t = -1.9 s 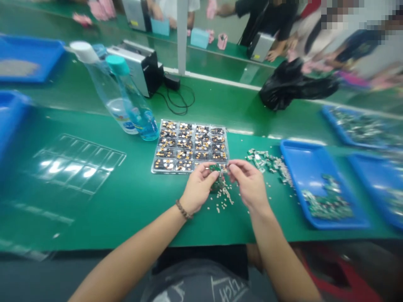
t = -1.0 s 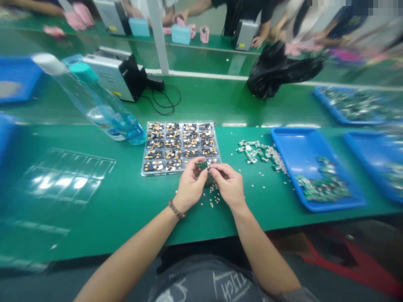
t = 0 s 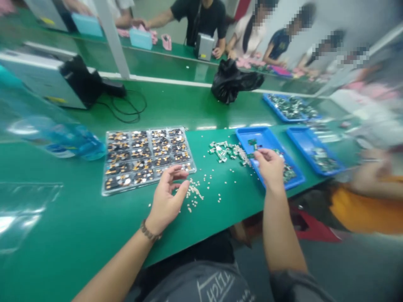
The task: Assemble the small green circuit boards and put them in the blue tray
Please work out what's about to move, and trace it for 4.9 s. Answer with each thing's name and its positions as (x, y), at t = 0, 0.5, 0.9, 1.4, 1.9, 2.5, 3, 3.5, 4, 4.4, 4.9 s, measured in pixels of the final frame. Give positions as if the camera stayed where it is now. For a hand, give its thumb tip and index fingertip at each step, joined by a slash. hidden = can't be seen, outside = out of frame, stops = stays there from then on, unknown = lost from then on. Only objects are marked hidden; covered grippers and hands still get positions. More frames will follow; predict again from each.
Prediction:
small green circuit board: (253, 148) (274, 154) stops
small green circuit board: hidden hidden hidden (224, 163) (185, 188) (194, 184) (188, 183) (190, 184) (200, 240) (190, 235) (173, 186)
tiny black component: hidden hidden hidden hidden hidden hidden hidden hidden hidden (140, 177) (190, 166)
left hand: (188, 181)/(182, 167) (190, 183)/(187, 171) (190, 184)/(189, 173) (190, 184)/(190, 175) (186, 181)/(181, 162) (194, 187)/(195, 180) (192, 184)/(191, 172) (193, 188)/(196, 176) (208, 248)/(211, 234) (199, 240)/(202, 224) (189, 181)/(184, 177)
right hand: (255, 153)/(256, 151) (277, 158)/(278, 158) (256, 156)/(254, 156) (220, 168)/(221, 164) (197, 193)/(191, 183) (199, 177)/(196, 180) (190, 194)/(191, 193) (199, 192)/(196, 191) (150, 175)/(149, 178) (145, 176)/(145, 177) (192, 163)/(191, 161)

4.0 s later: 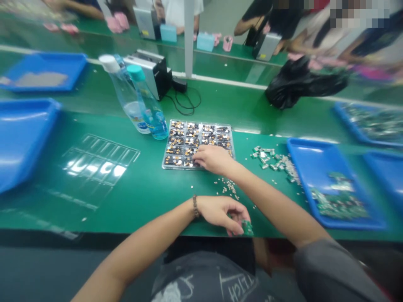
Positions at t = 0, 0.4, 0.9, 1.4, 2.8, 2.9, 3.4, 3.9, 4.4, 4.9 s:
small green circuit board: (246, 226) (241, 217) (228, 172) (242, 167) (239, 167) (256, 162) (338, 178) (340, 179) (343, 182) (343, 182)
small green circuit board: hidden hidden hidden hidden hidden hidden hidden hidden (269, 163) (232, 173)
tiny black component: hidden (191, 158) (236, 161) (233, 168) hidden hidden hidden hidden hidden hidden
left hand: (249, 239)/(247, 229) (242, 226)/(242, 216) (235, 174)/(229, 169) (233, 169)/(227, 163) (233, 171)/(227, 161) (235, 173)/(228, 158) (235, 177)/(234, 167) (235, 178)/(235, 168) (234, 176)/(235, 168) (237, 175)/(238, 167)
right hand: (199, 159)/(196, 161) (196, 159)/(194, 159) (239, 159)/(238, 156) (236, 171)/(234, 168) (232, 175)/(230, 173) (255, 168)/(251, 166) (338, 181)/(341, 181) (335, 178)/(334, 178) (266, 165)/(268, 164) (242, 183)/(241, 177)

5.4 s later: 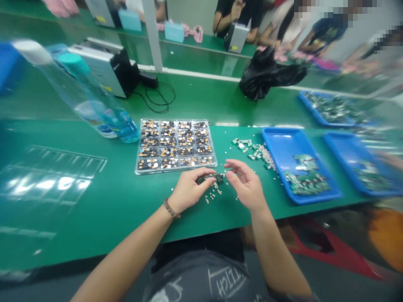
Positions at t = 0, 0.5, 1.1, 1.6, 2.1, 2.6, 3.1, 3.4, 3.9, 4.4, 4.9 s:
small green circuit board: (215, 178) (195, 174) (197, 189) (194, 187) (195, 174) (206, 166) stops
tiny black component: hidden hidden hidden (160, 162) (203, 154) (206, 166) (206, 165) (206, 166) (206, 168) (206, 169) hidden
left hand: (215, 179)/(215, 172) (213, 176)/(210, 165) (210, 180)/(216, 176) (208, 178)/(212, 172) (205, 169)/(203, 162) stops
right hand: (225, 174)/(223, 166) (220, 175)/(218, 175) (167, 163)/(165, 167) (165, 161)/(164, 164) (208, 156)/(203, 154) (210, 169)/(206, 166) (211, 171)/(207, 166) stops

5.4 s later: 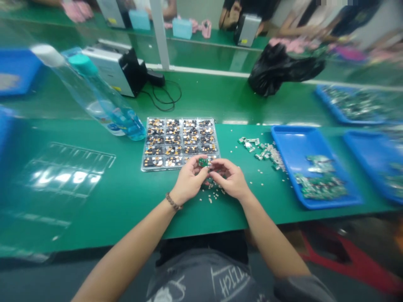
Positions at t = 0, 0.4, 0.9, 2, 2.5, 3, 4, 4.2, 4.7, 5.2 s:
small green circuit board: (203, 164) (220, 168) (311, 164) (313, 166) (313, 166) (313, 166) hidden hidden hidden hidden
small green circuit board: hidden hidden hidden (272, 161) (214, 174) (210, 173) (216, 210) (215, 205) (211, 179) (204, 166)
tiny black component: hidden hidden hidden hidden hidden hidden hidden (192, 159) (199, 149) (210, 164)
left hand: (212, 167)/(209, 158) (215, 171)/(211, 157) (216, 176)/(216, 165) (215, 175)/(216, 167) (216, 174)/(220, 169) (213, 170)/(214, 158) (222, 211)/(226, 209) (223, 204)/(226, 203) (215, 177)/(217, 173) (208, 165)/(206, 160)
right hand: (211, 174)/(211, 163) (217, 176)/(215, 174) (314, 166)/(313, 166) (269, 164)/(269, 164) (221, 177)/(219, 169) (209, 183)/(210, 184) (193, 161)/(191, 160) (192, 160)/(190, 161) (201, 154)/(196, 153) (212, 167)/(211, 163)

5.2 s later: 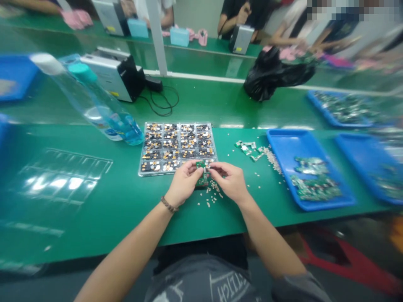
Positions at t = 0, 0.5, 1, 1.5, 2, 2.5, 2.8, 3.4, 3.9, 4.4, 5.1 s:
small green circuit board: (202, 170) (203, 169) (203, 169) (203, 170) (203, 170) (203, 169) (203, 169) (206, 166) (310, 162) (305, 162) (303, 164)
left hand: (206, 168)/(204, 164) (206, 168)/(203, 162) (207, 168)/(204, 163) (208, 169)/(205, 163) (207, 169)/(205, 164) (208, 169)/(205, 164) (207, 169)/(206, 164) (207, 169)/(205, 161) (213, 175)/(212, 166) stops
right hand: (211, 171)/(209, 166) (210, 172)/(207, 166) (210, 172)/(207, 167) (209, 172)/(207, 168) (209, 173)/(207, 168) (209, 174)/(207, 168) (207, 174)/(207, 167) (207, 174)/(207, 167) (304, 164)/(305, 165) (303, 164)/(304, 165) (254, 144)/(250, 141)

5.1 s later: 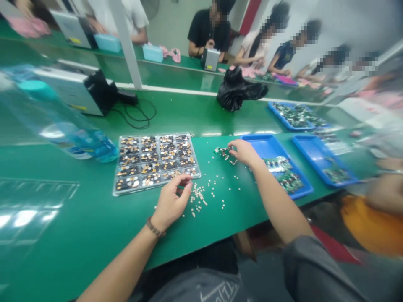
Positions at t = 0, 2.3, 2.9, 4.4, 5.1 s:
small green circuit board: (228, 152) (182, 185) (181, 184) (194, 200) (187, 182)
tiny black component: hidden hidden hidden (152, 168) (193, 178)
left hand: (192, 184)/(193, 178) (191, 187)/(191, 185) (191, 185)/(189, 180) (203, 205)/(205, 194) (192, 182)/(189, 171)
right hand: (230, 151)/(227, 148) (205, 174)/(203, 172) (210, 180)/(206, 173) (154, 171)/(154, 173) (196, 182)/(192, 178)

